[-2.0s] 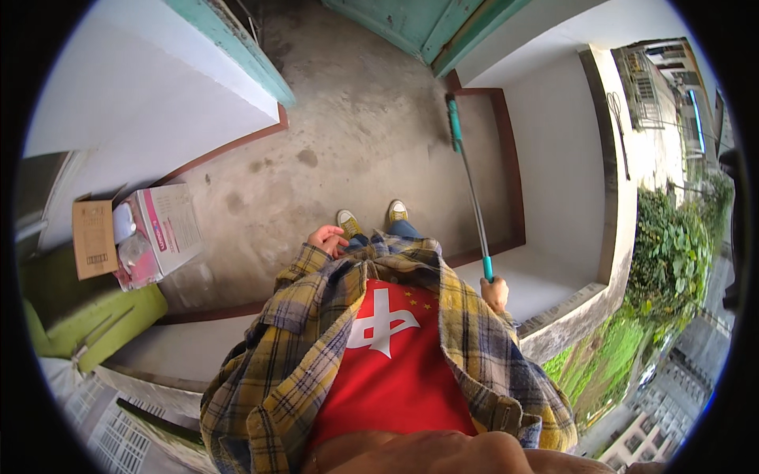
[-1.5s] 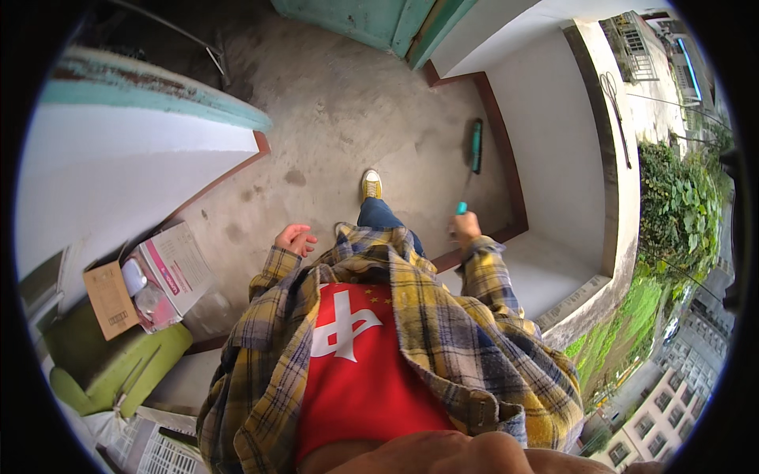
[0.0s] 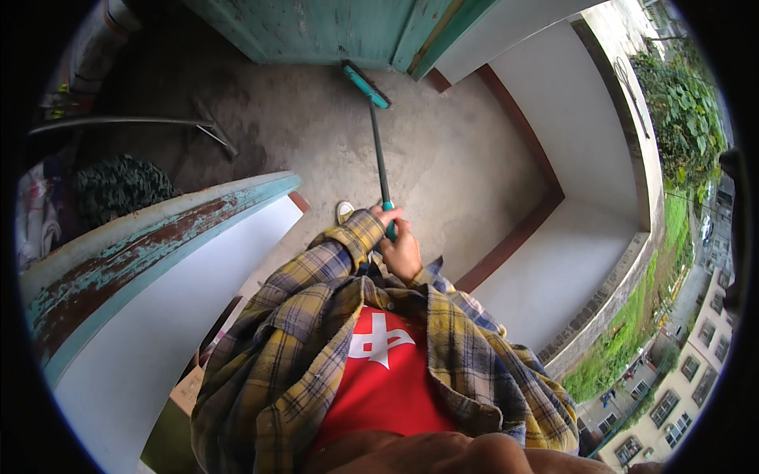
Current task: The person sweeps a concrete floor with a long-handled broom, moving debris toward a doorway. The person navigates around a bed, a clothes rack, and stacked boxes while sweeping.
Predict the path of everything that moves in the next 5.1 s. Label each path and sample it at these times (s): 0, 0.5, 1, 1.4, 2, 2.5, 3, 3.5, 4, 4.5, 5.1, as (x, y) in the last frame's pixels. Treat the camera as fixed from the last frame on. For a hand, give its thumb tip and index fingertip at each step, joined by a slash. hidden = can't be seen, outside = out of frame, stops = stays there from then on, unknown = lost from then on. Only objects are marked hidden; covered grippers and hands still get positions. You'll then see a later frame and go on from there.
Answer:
long-handled teal broom: (378, 148) (403, 128) (399, 149) (464, 213) (402, 184) (410, 177) (431, 124) (429, 107) (385, 93) (333, 107) (340, 133)
teal wooden door with peeling paint: (314, 30) (314, 30) (314, 30) (314, 30) (314, 30) (314, 30) (314, 30) (314, 30) outside outside outside
left hand: (399, 213)/(399, 224) (398, 171)/(398, 178) (420, 217)/(419, 224) (441, 257)/(434, 262) (403, 248)/(395, 250) (407, 220)/(403, 227) (396, 108)/(397, 120) unknown
right hand: (385, 240)/(393, 220) (381, 189)/(389, 176) (408, 249)/(417, 226) (443, 221)/(435, 233) (380, 204)/(379, 209) (394, 193)/(391, 196) (435, 142)/(435, 145) (461, 144)/(461, 144) (385, 121)/(389, 117) (325, 151)/(335, 143) (295, 156)/(309, 157)

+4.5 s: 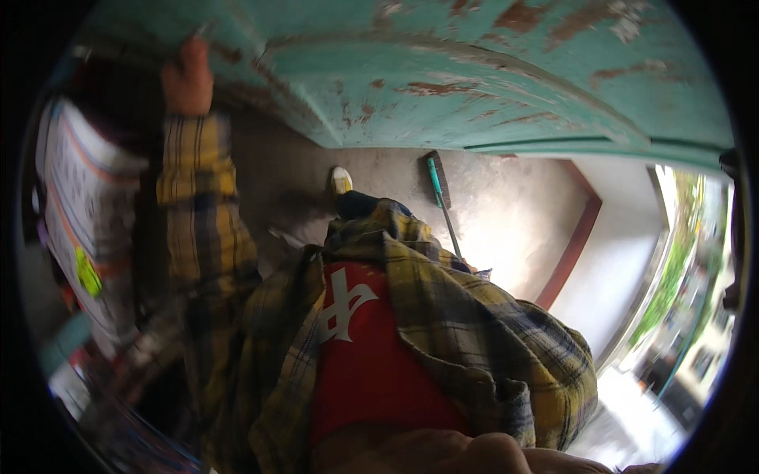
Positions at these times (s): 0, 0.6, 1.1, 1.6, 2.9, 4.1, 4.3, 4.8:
long-handled teal broom: (449, 225) (461, 247) (368, 244) (393, 271) (327, 278) (384, 214) (339, 214) (266, 226)
teal wooden door with peeling paint: (439, 77) (388, 34) (386, 34) (399, 50) (407, 89) (364, 49) (325, 72) (304, 125)
left hand: (206, 51)/(197, 39) (191, 40)/(189, 8) (184, 23)/(183, 18) (199, 2)/(206, 10) outside/(221, 5) outside (238, 12)/outside (258, 48)/(278, 1)
right hand: (457, 269)/(459, 256) (432, 276)/(440, 271) (311, 271)/(332, 270) (341, 283)/(356, 285) (269, 301)/(287, 305) (348, 241)/(366, 232) (291, 249)/(307, 239) (228, 279)/(245, 269)

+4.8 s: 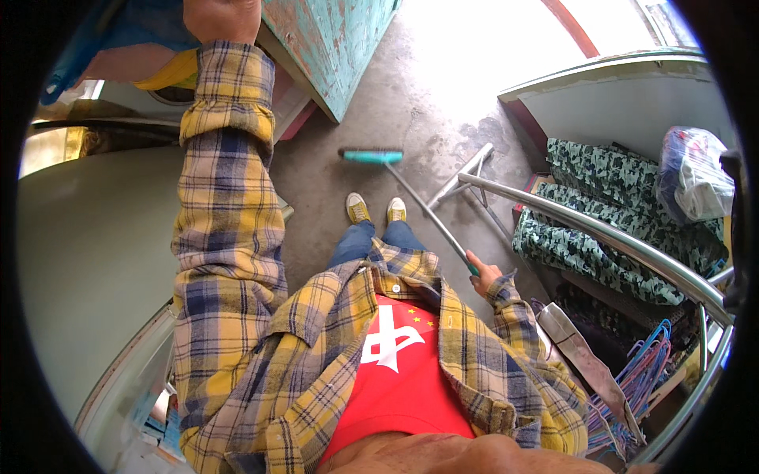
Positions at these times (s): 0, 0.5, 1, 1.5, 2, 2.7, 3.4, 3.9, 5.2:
long-handled teal broom: (425, 211) (449, 145) (449, 200) (447, 217) (431, 141) (360, 199) (335, 205) (339, 184) (236, 321)
teal wooden door with peeling paint: (326, 41) (333, 76) (331, 86) (249, 86) (249, 86) (249, 86) (249, 86) (249, 86) hidden
left hand: outside outside (207, 7)/(166, 17) (307, 266)/(295, 259) (325, 289)/(324, 287) (332, 320)/(332, 318) (360, 320)/(360, 318) (377, 335)/(378, 333) (284, 352)/(282, 363)
right hand: (475, 279)/(469, 252) (449, 186)/(454, 169) (466, 276)/(471, 252) (456, 283)/(460, 261) (447, 198)/(450, 180) (421, 237)/(406, 217) (388, 235)/(380, 216) (386, 210)/(372, 197) (250, 305)/(239, 302)

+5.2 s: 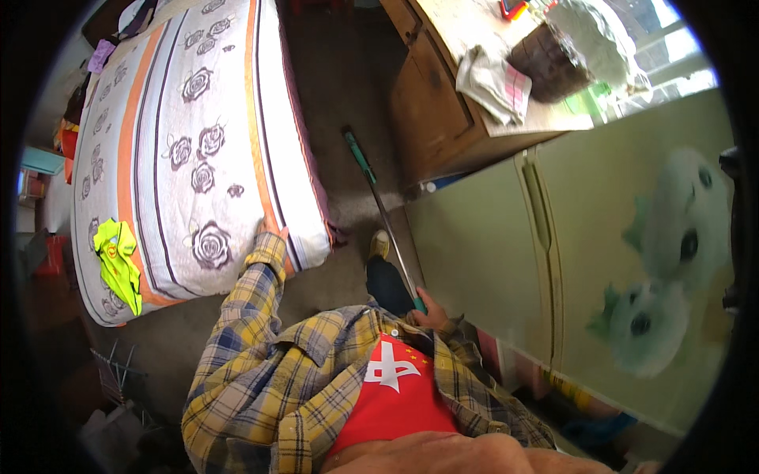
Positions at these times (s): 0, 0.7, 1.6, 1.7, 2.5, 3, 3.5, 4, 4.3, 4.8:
long-handled teal broom: (388, 231) (347, 72) outside outside (336, 25) (350, 29) (392, 40) (374, 42) (387, 27) (387, 23)
left hand: (284, 230)/(265, 210) (269, 215)/(264, 217) (257, 63)/(236, 68) (256, 64)/(236, 69) (255, 57)/(237, 60) (257, 52)/(239, 57) (261, 28)/(248, 26) stops
right hand: (414, 310)/(420, 283) (372, 111)/(373, 96) (332, 6)/(336, 5) (333, 8)/(336, 6) (346, 41)/(345, 37) (384, 22)/(382, 20) (382, 57)/(393, 53) (371, 57)/(379, 50) (378, 43)/(390, 44) (384, 32)/(395, 33)

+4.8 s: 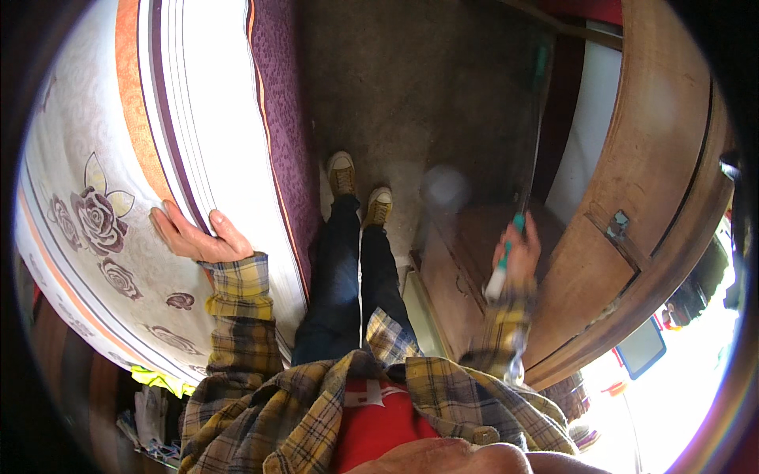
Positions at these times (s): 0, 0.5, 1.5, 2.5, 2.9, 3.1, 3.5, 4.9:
long-handled teal broom: (534, 160) (535, 153) (505, 184) (506, 184) (494, 211) (472, 222) (449, 222) (447, 170)
left hand: (215, 212)/(170, 202) (215, 211)/(170, 203) (216, 211)/(170, 202) (214, 211)/(164, 202) (215, 212)/(166, 202) (215, 212)/(166, 202) (218, 212)/(168, 200) (195, 222)/(153, 221)
right hand: (511, 221)/(525, 205) (515, 220)/(528, 201) (487, 295)/(502, 270) (470, 238)/(485, 230) (457, 257)/(457, 256) (423, 253)/(422, 250) (434, 249)/(420, 244) (430, 176)/(436, 174)

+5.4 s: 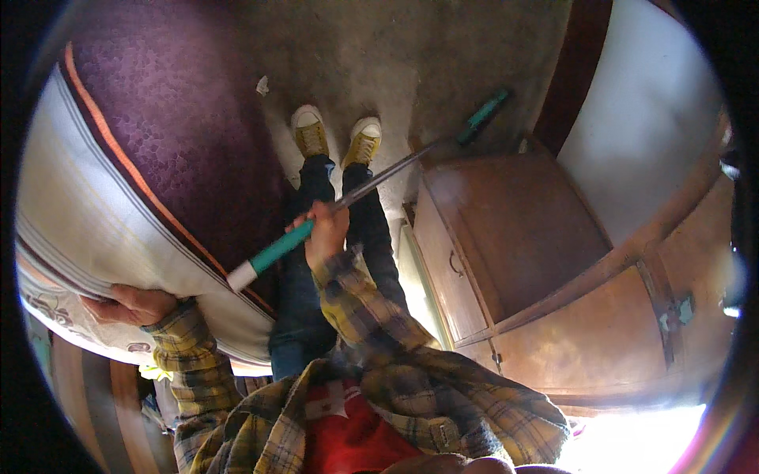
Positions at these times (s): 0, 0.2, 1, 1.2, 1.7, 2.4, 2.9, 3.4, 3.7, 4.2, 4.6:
long-handled teal broom: (379, 180) (392, 200) (462, 189) (431, 206) (352, 99) (346, 215) (380, 262) (379, 204) (372, 258) (391, 303) (386, 301)
left hand: (112, 288)/(80, 290) (113, 286)/(78, 287) (118, 278)/(79, 280) (116, 276)/(79, 278) (109, 264)/(75, 272) (102, 244)/(70, 261) (124, 289)/(88, 276) (309, 357)/(298, 355) (380, 330)/(376, 319) (398, 300)/(390, 294) (392, 318)/(386, 313)
right hand: (321, 203)/(323, 209) (341, 224)/(344, 234) (433, 239)/(433, 234) (429, 270)/(437, 259) (361, 160)/(376, 129) (397, 275)/(392, 256) (401, 308)/(407, 295) (388, 251)/(392, 236) (394, 296)/(395, 284) (394, 346)/(401, 333) (398, 351)/(400, 342)

